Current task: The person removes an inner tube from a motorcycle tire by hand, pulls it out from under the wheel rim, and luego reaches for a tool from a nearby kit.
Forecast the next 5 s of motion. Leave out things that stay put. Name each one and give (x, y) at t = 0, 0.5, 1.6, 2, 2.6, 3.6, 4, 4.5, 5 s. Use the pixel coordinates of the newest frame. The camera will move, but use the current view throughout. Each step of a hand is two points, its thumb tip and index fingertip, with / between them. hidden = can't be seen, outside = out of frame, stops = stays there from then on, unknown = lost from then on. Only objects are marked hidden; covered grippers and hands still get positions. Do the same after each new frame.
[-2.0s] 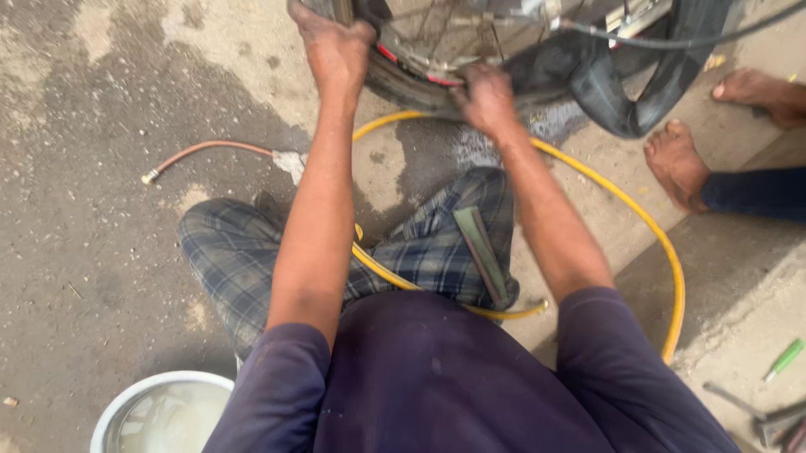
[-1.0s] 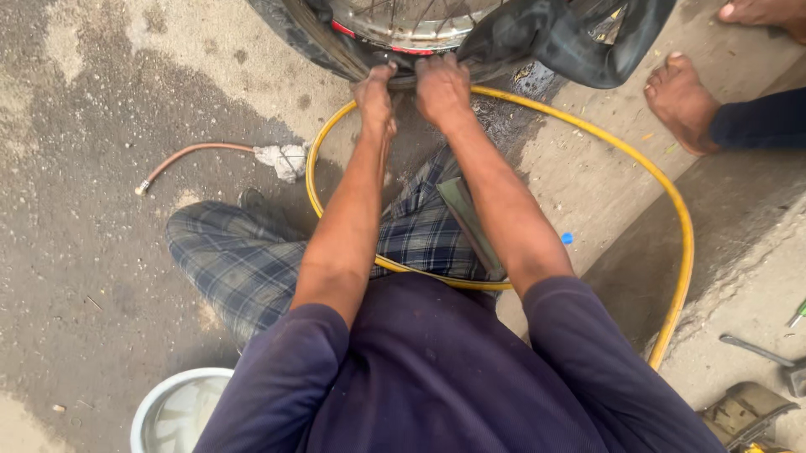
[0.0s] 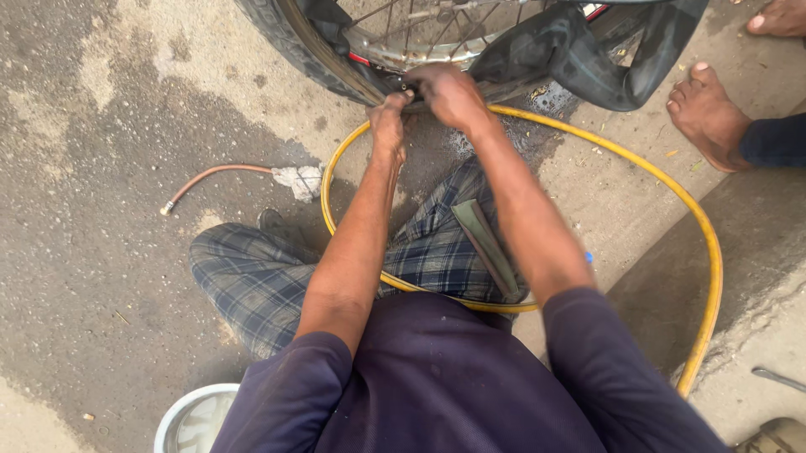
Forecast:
spoked motorcycle wheel with tire: (441, 33) (446, 23) (458, 19) (455, 24) (455, 20) (452, 30) (446, 30) outside outside
left hand: (406, 95)/(409, 97) (409, 96)/(410, 100) (403, 99)/(409, 102) (401, 100)/(407, 108) (400, 106)/(405, 109) (403, 102)/(400, 107) (402, 106)/(402, 107) (406, 116)/(412, 113) (404, 113)/(409, 103)
right hand: (429, 93)/(414, 75) (422, 79)/(420, 72) (448, 52)/(427, 77) (459, 49)/(425, 65) (466, 56)/(433, 65) (420, 87)/(421, 87) (432, 64)/(425, 73) (432, 65)/(419, 78) (451, 63)/(427, 71)

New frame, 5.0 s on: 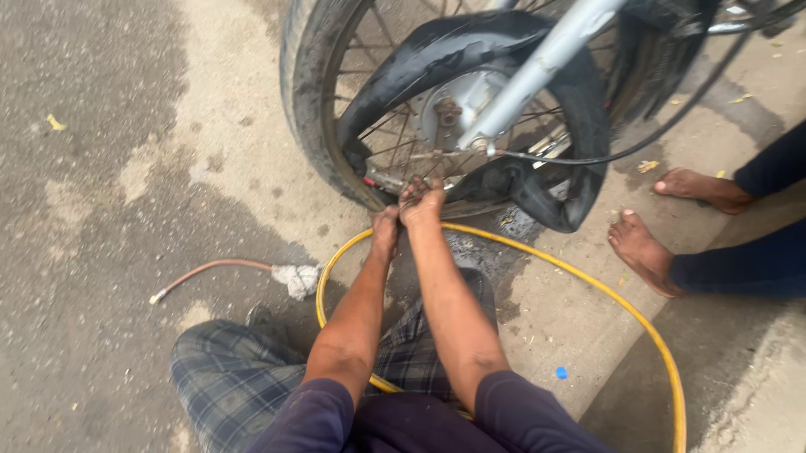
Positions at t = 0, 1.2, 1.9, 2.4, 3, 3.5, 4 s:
black rubber inner tube: (529, 180) (515, 174) (522, 162) (523, 167) (521, 161) (517, 163) (528, 173)
spoked motorcycle wheel with tire: (466, 94) (425, 156) (427, 141) (428, 148) (409, 142) (414, 146) (441, 143)
left hand: (398, 205)/(402, 199) (389, 193)/(393, 197) (390, 188)/(392, 189) (394, 187)/(394, 186) (389, 185)/(390, 188) (387, 189)/(388, 187) (390, 187)/(395, 185)
right hand: (437, 173)/(418, 176) (425, 148)/(404, 171) (437, 161)/(417, 164) (428, 158)/(418, 162) (430, 156)/(416, 161) (430, 160)/(414, 170) (440, 167)/(425, 166)

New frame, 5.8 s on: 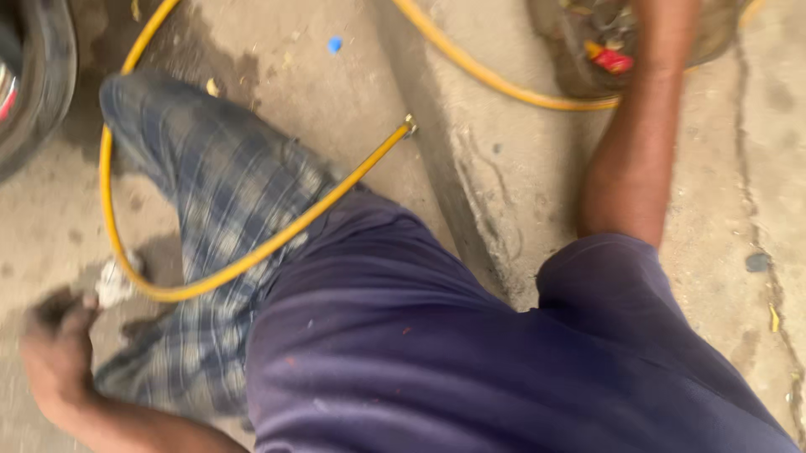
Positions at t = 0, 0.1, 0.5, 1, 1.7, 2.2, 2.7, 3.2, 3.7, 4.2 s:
left hand: (92, 307)/(69, 299) (84, 292)/(60, 282) outside outside outside (312, 343)/(284, 336) (343, 381)/(343, 368) (322, 435)/(321, 424) (230, 430)/(216, 420) outside

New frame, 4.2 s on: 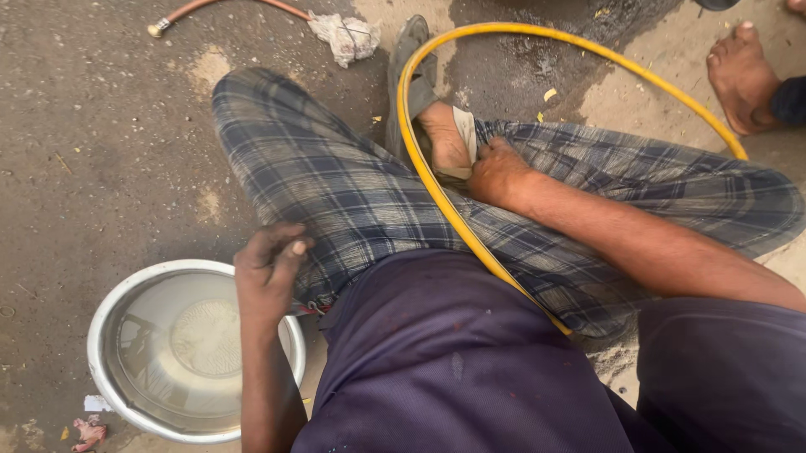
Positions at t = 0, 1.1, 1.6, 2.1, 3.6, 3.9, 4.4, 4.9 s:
left hand: (304, 240)/(300, 227) (429, 182)/(421, 180) (370, 203)/(380, 199) (271, 134)/(267, 100) (414, 117)/(388, 106) (428, 101)/(411, 89) (438, 97)/(430, 78) (419, 75)/(416, 64)
right hand: (480, 193)/(487, 188) (499, 174)/(508, 156) (731, 229)/(743, 238) unknown

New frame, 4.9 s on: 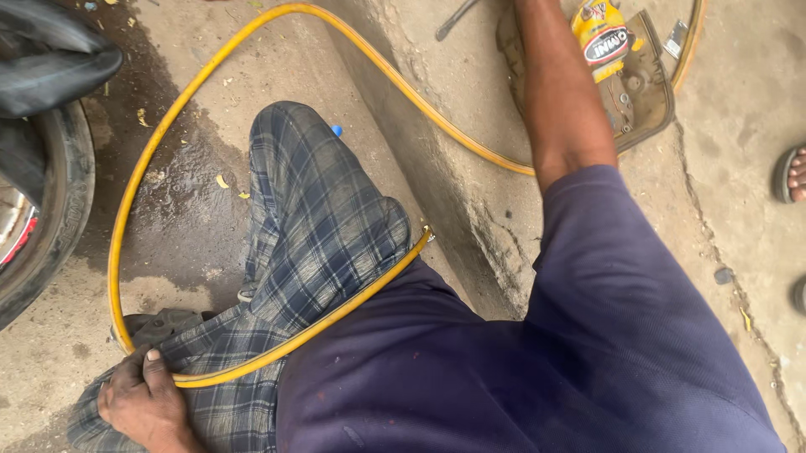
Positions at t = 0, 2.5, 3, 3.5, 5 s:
flat screwdriver with reddish-brown handle: hidden (520, 159) (561, 132) hidden hidden
left hand: (156, 360)/(148, 355) (115, 361)/(103, 367) (114, 370)/(100, 379) (116, 371)/(101, 378) (33, 396)/(16, 411)

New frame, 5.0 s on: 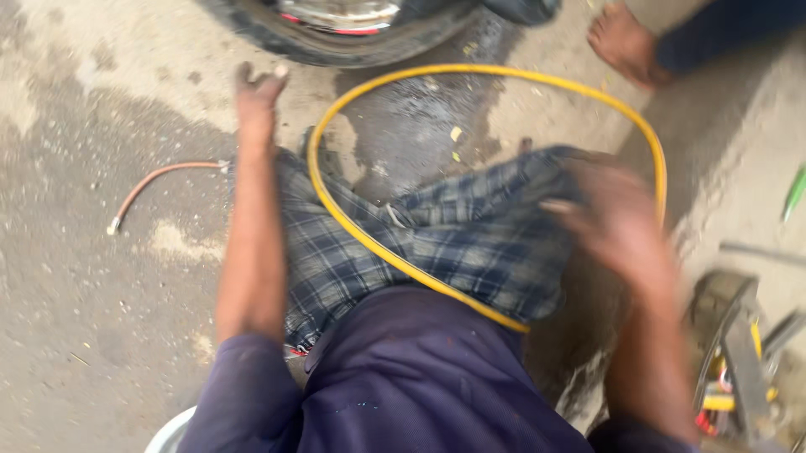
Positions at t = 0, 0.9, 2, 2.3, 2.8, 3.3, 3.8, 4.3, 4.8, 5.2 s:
black rubber inner tube: (523, 10) (523, 10) (523, 10) (434, 70) (445, 27) (421, 45) (428, 27) (447, 47) (453, 34) (459, 45)
spoked motorcycle wheel with tire: (346, 23) outside outside outside (332, 17) (338, 30) (367, 7) (379, 0) outside outside
left hand: (282, 76)/(246, 64) (259, 86)/(252, 63) outside (394, 148)/(387, 117) (395, 122)/(387, 71) (384, 99)/(379, 78) (396, 119)/(384, 84) (402, 115)/(392, 84) (412, 120)/(407, 91) (418, 128)/(407, 96)
right hand: (562, 217)/(574, 171) (529, 49)/(536, 46) (390, 148)/(387, 155) (468, 91)/(465, 97) outside (430, 76)/(439, 65) (420, 95)/(424, 68) (342, 91)/(349, 44) (330, 103)/(358, 83) (308, 101)/(331, 79)

